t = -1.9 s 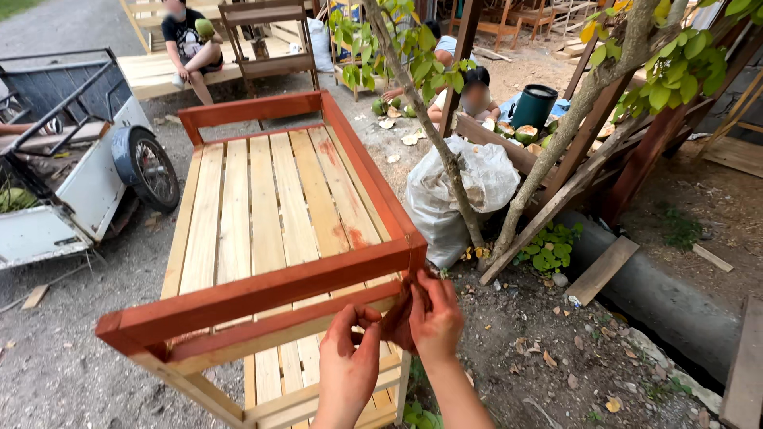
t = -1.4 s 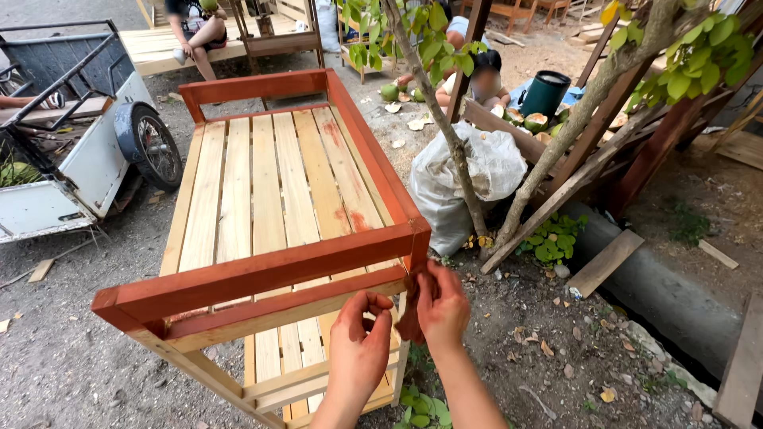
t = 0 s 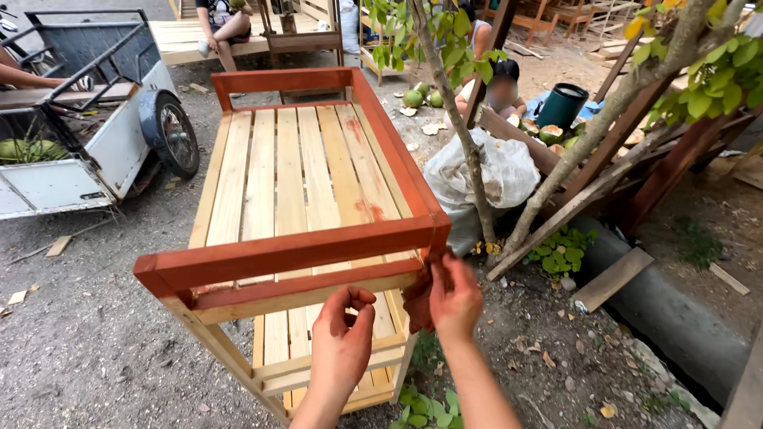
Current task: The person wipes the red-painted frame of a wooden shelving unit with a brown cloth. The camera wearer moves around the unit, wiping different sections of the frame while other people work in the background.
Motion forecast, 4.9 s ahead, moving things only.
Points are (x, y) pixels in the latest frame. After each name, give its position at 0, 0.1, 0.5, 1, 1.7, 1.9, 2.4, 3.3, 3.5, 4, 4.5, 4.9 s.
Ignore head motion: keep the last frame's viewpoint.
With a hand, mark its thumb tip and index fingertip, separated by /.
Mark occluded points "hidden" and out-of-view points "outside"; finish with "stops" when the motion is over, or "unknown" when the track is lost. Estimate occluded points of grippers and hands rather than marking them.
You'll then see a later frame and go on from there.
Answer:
brown cloth: (418, 300) (414, 310) (430, 313) (421, 320) (399, 310) (413, 288) (335, 311) (266, 309) (301, 312) (373, 294) (409, 295) (390, 297)
left hand: (366, 309)/(369, 303) (363, 305)/(365, 298) (363, 301)/(363, 295) (362, 307)/(361, 299) (341, 327)/(342, 317) (327, 337)/(328, 328) (278, 342)/(278, 334) (206, 356)/(207, 344) (241, 340)/(244, 331) (285, 310)/(288, 305) (299, 302)/(301, 298) (311, 302)/(313, 299)
right hand: (436, 285)/(444, 279) (433, 292)/(439, 285) (443, 285)/(456, 278) (430, 279)/(442, 269) (423, 263)/(432, 256) (419, 260)/(429, 254) (348, 271)/(352, 272) (260, 286)/(268, 290) (308, 277)/(317, 276) (383, 266)/(393, 262) (435, 251)/(443, 251) (416, 249)/(424, 246)

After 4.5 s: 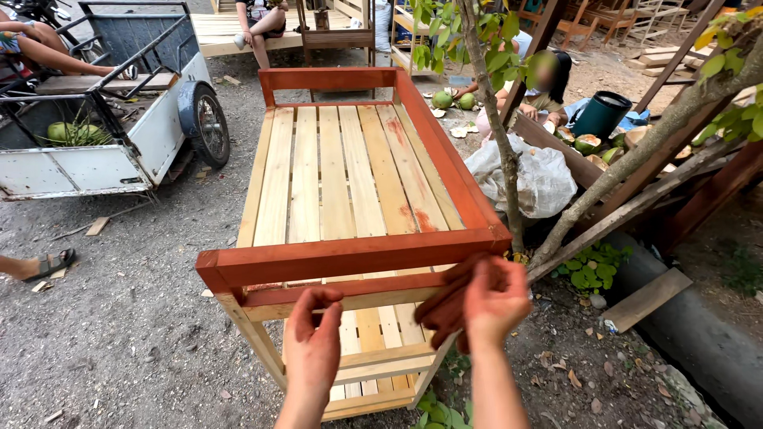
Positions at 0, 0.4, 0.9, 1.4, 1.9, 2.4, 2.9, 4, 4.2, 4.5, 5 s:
brown cloth: (446, 304) (428, 306) (282, 321) (241, 334) (392, 299) (423, 298) (283, 295) (255, 319) (250, 322) (268, 362) (258, 331)
left hand: (337, 303)/(339, 300) (351, 305)/(352, 302) (261, 330)/(261, 320) (203, 330)/(188, 317) (294, 304)/(285, 292) (324, 312)/(318, 303) (239, 342)/(228, 329) (223, 336)/(215, 325) (220, 340)/(213, 329) (224, 348)/(221, 339) (239, 339)/(238, 332)
right hand: (476, 262)/(485, 262) (458, 258)/(466, 256) (296, 274)/(307, 270) (252, 282)/(263, 275) (426, 256)/(437, 257) (445, 261)/(449, 262) (277, 278)/(285, 281) (243, 311)/(254, 301) (261, 307)/(265, 300) (275, 318)/(279, 312) (266, 318)/(268, 316)

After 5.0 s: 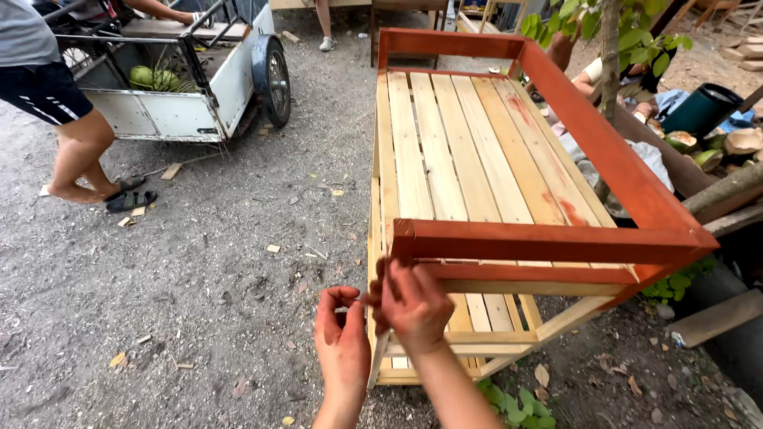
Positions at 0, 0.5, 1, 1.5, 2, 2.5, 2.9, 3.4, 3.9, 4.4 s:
brown cloth: (379, 298) (367, 285) (361, 299) (385, 324) (388, 334) (389, 333) (423, 308) (463, 311) (408, 342) (360, 345)
left hand: (359, 303)/(357, 296) (351, 292)/(351, 286) (328, 297)/(325, 286) (362, 288)/(362, 281) (381, 283)/(383, 276) (375, 286)/(377, 279) (374, 289)/(376, 281) (359, 292)/(364, 285) (364, 297)/(370, 295) (349, 294)/(354, 285)
right hand: (386, 287)/(390, 285) (368, 288)/(375, 274) (374, 278)/(378, 274) (409, 302)/(418, 299) (404, 321)/(411, 316) (409, 310)/(418, 305) (439, 293)/(452, 285) (472, 303)/(491, 302) (454, 315)/(466, 310) (394, 317)/(401, 311)

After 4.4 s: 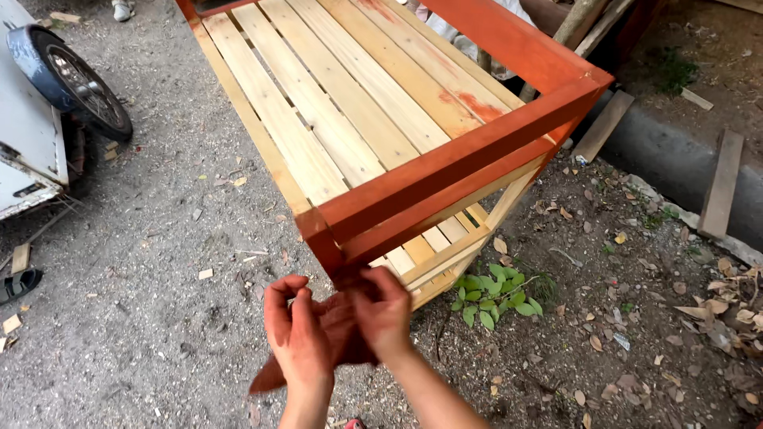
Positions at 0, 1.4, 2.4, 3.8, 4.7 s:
brown cloth: (341, 330) (336, 330) (299, 352) (345, 241) (406, 281)
left hand: (303, 293)/(302, 282) (297, 284)/(298, 274) (231, 293)/(228, 283) (317, 237)/(315, 230) (407, 285)/(391, 232)
right hand: (359, 285)/(363, 276) (357, 280)/(359, 269) (305, 294)/(313, 274) (324, 233)/(328, 181) (387, 263)/(392, 201)

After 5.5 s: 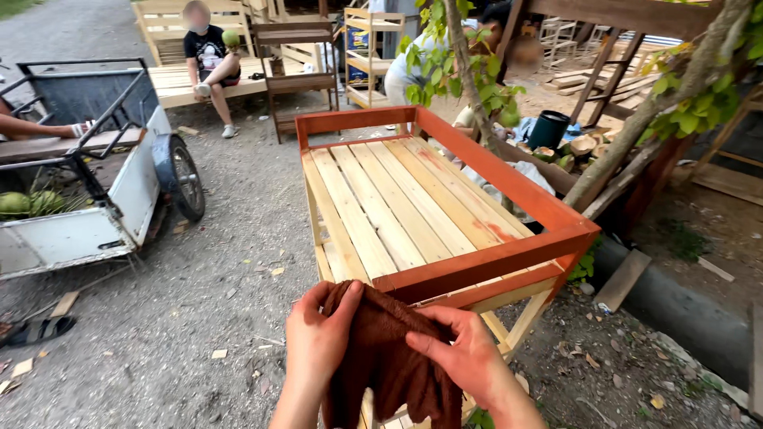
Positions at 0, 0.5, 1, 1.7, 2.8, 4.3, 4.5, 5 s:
brown cloth: (384, 355) (393, 338) (407, 334) (405, 365) (392, 371) (444, 341) (447, 351) (548, 316)
left hand: (356, 285)/(344, 298) (368, 281)/(346, 271) (387, 286)/(384, 272) (376, 316)/(381, 296) (366, 336)/(368, 321) (425, 377)/(426, 368) (416, 380)/(416, 362) (415, 388)/(416, 375)
right hand: (414, 338)/(408, 320) (433, 285)/(397, 293) (424, 287)/(403, 289) (418, 307)/(396, 307) (393, 330)/(388, 339) (442, 346)/(461, 336) (450, 343)/(462, 336) (552, 306)/(565, 303)

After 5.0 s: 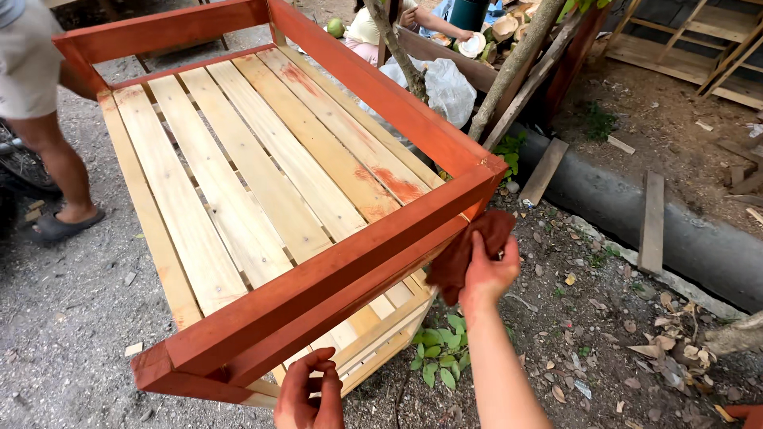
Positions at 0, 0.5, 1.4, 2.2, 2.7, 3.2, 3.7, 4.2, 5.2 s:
brown cloth: (465, 253) (353, 324) (361, 318) (380, 312) (365, 316) (380, 301) (413, 278) (392, 298) (445, 343)
left hand: (328, 370)/(329, 355) (304, 367)/(302, 351) (326, 351)/(325, 335) (311, 380)/(314, 354) (345, 367)/(339, 348) (329, 387)/(325, 369) (340, 395)/(339, 373) (352, 388)/(346, 365) (447, 352)/(415, 301)
right hand: (467, 242)/(482, 235) (333, 322)/(355, 314) (375, 289)/(394, 272) (430, 235)/(455, 225) (404, 255)/(429, 242) (418, 246)/(445, 240) (433, 246)/(441, 237) (425, 245)/(444, 232) (479, 298)/(448, 285)

